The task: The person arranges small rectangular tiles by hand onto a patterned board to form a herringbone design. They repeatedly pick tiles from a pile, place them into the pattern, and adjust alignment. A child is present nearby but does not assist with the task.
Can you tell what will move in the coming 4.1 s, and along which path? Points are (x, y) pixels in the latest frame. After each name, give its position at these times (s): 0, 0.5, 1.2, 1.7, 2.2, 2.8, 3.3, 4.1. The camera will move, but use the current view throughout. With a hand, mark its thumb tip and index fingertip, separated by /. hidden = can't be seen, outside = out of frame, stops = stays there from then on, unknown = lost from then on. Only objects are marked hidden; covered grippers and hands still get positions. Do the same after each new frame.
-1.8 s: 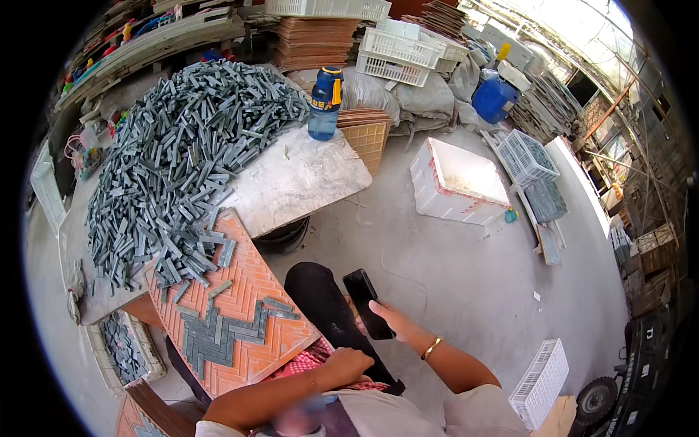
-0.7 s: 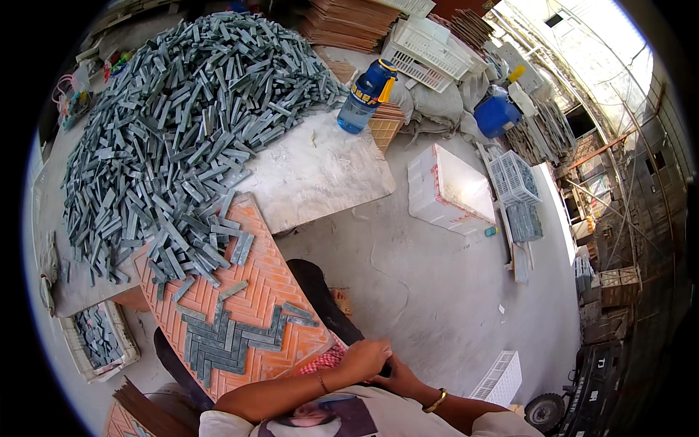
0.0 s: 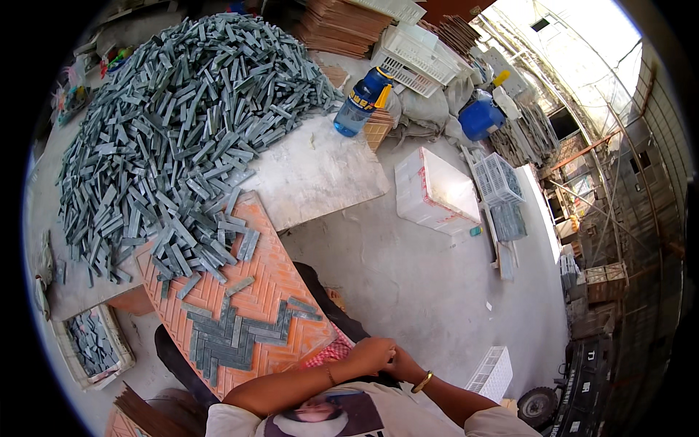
gray rectangular tile: hidden hidden hidden hidden (248, 243) (285, 286) (285, 287) (289, 297)
left hand: (393, 351)/(387, 352) (386, 346)/(378, 343) (342, 363)/(342, 350) (239, 384)/(244, 384) (245, 378)/(247, 377) (279, 357)/(275, 352) (290, 346)/(286, 332) (306, 343)/(301, 317)
right hand: (372, 368)/(375, 347) (361, 351)/(359, 330) (378, 319)/(379, 315) (254, 286)/(243, 273) (260, 246)/(255, 236) (297, 292)/(293, 279) (310, 314)/(307, 303) (303, 301)/(302, 295)

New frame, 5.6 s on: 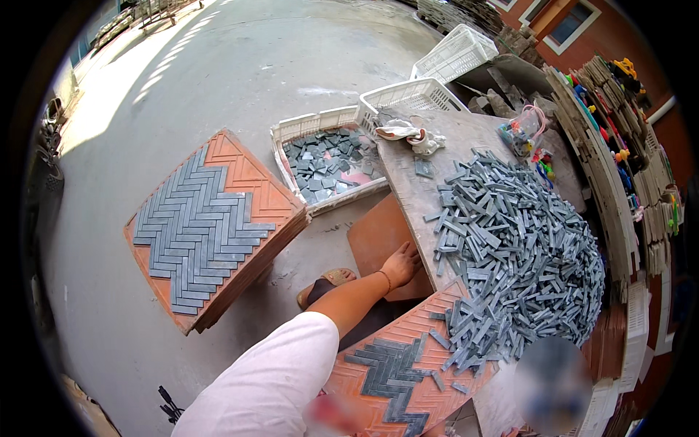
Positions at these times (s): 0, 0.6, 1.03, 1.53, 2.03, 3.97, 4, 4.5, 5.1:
empty orange herringbone board: (384, 243) (369, 254) (378, 214) (412, 197) hidden (499, 377) (499, 375) (531, 310) (476, 195)
left hand: (413, 272)/(419, 265) (392, 271)/(387, 272) (400, 222)/(397, 222) (413, 156)/(441, 142) unknown
right hand: outside (450, 433)/(447, 432) (462, 431)/(458, 429) (486, 412)/(483, 410) (529, 396)/(504, 357) (461, 426)/(476, 410) (461, 426)/(477, 408) (485, 421)/(494, 371) (451, 396)/(459, 389)

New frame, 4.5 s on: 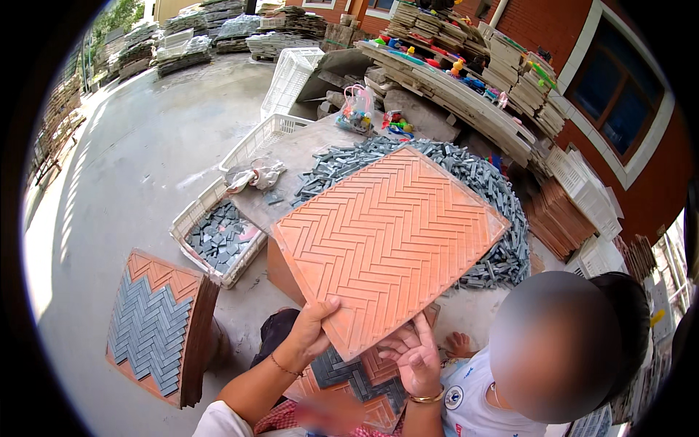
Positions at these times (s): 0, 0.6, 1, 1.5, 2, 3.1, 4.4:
empty orange herringbone board: (388, 246) (327, 189) (329, 196) stops
gray rectangular tile: hidden (409, 340) (415, 353) (399, 381) (398, 379) (400, 380) (394, 378)
left hand: (339, 299)/(346, 282) (288, 210)/(292, 214) (295, 268)/(296, 255) (335, 405)/(342, 400) (339, 411)/(346, 405) (363, 417)/(374, 409) (358, 421)/(368, 409)
right hand: (416, 355)/(409, 311) (416, 353)/(420, 343) (413, 358)/(418, 350) (396, 390)/(405, 382) (394, 388)/(402, 380) (399, 390)/(406, 382) (399, 374)/(402, 371)

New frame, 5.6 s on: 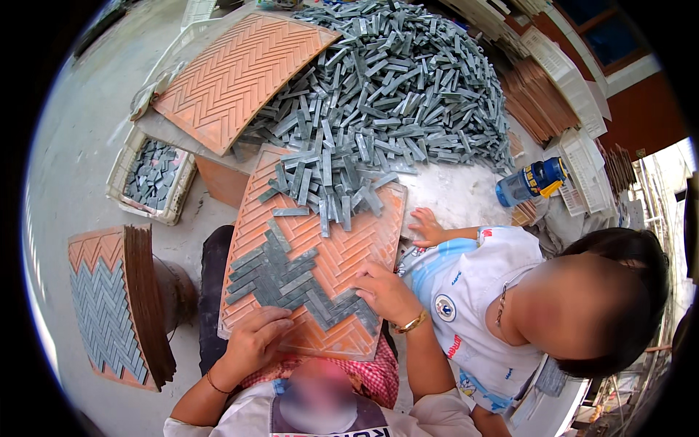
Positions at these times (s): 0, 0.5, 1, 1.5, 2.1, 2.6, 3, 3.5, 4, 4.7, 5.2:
greenish-gray rectangular tile: (344, 297) (369, 255) (358, 261) (347, 268) (332, 279) hidden hidden hidden hidden hidden hidden
gray rectangular tile: hidden hidden hidden (350, 215) (350, 215) (350, 215) (353, 223) (340, 272) (336, 276) hidden hidden
gray rectangular tile: hidden hidden hidden hidden hidden hidden hidden (338, 208) (338, 208) (337, 214) (333, 265)
left hand: (281, 333)/(290, 322) (296, 341)/(303, 331) (293, 343)/(300, 330) (302, 341)/(310, 331) (303, 337)/(313, 326) (319, 319)/(327, 284) (327, 320)/(331, 281) (322, 325)/(327, 288) (321, 323)/(326, 288) (325, 303)/(324, 259) (327, 318)/(329, 278)
right hand: (359, 293)/(354, 284) (358, 248)/(361, 245) (333, 248)/(338, 238) (349, 280)/(341, 275) (343, 286)/(341, 276) (341, 270)/(341, 262) (354, 235)/(359, 230) (346, 281)/(348, 266) (334, 278)/(337, 269) (337, 223)/(349, 218) (348, 273)/(348, 265)

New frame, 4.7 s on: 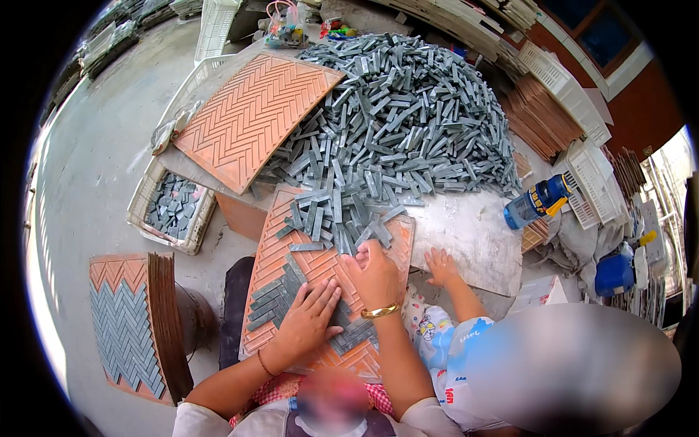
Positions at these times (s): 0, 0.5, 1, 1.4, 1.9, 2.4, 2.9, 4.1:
gray rectangular tile: (349, 247) (347, 295) (351, 290) (344, 292) (343, 289) hidden hidden hidden
gray rectangular tile: (365, 235) (365, 235) (365, 235) (365, 235) (365, 235) (361, 239) (367, 306) (367, 305)
left hand: (340, 330)/(338, 290) (341, 344)/(343, 307) (343, 341)/(344, 306) (342, 342)/(344, 308) (342, 340)/(344, 306) (346, 329)/(349, 294) (344, 332)/(346, 295) (351, 351)/(357, 319)
right hand: (349, 256)/(361, 251) (361, 302)/(361, 295) (356, 299)/(359, 295) (351, 299)/(355, 294) (354, 295)/(356, 288) (363, 241)/(373, 230) (379, 297)/(378, 294) (385, 240)/(389, 231)

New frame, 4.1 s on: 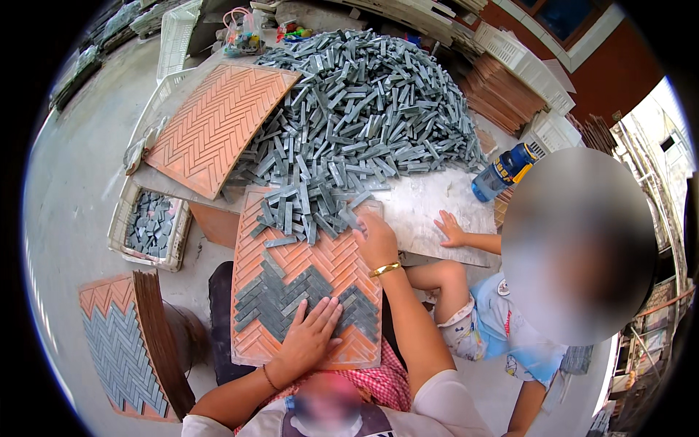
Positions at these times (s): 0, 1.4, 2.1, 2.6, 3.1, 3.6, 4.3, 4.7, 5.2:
gray rectangular tile: (352, 221) (347, 285) (347, 286) hidden hidden hidden hidden hidden hidden
gray rectangular tile: hidden hidden hidden (340, 234) (348, 271) (344, 281) hidden hidden hidden
gray rectangular tile: hidden hidden hidden hidden hidden hidden (338, 242) (342, 270) hidden
left hand: (340, 342)/(340, 308) (344, 348)/(340, 311) (347, 346)/(336, 304) (353, 337)/(346, 293) (345, 343)/(340, 301) (344, 335)/(331, 292) stops
right hand: (356, 228)/(359, 219) (358, 273)/(360, 271) (357, 290)/(362, 286) (341, 243)/(344, 233) (356, 264)/(352, 256) (346, 273)/(354, 271) (344, 251)/(344, 251) (352, 256)/(352, 254) (337, 260)/(339, 261)

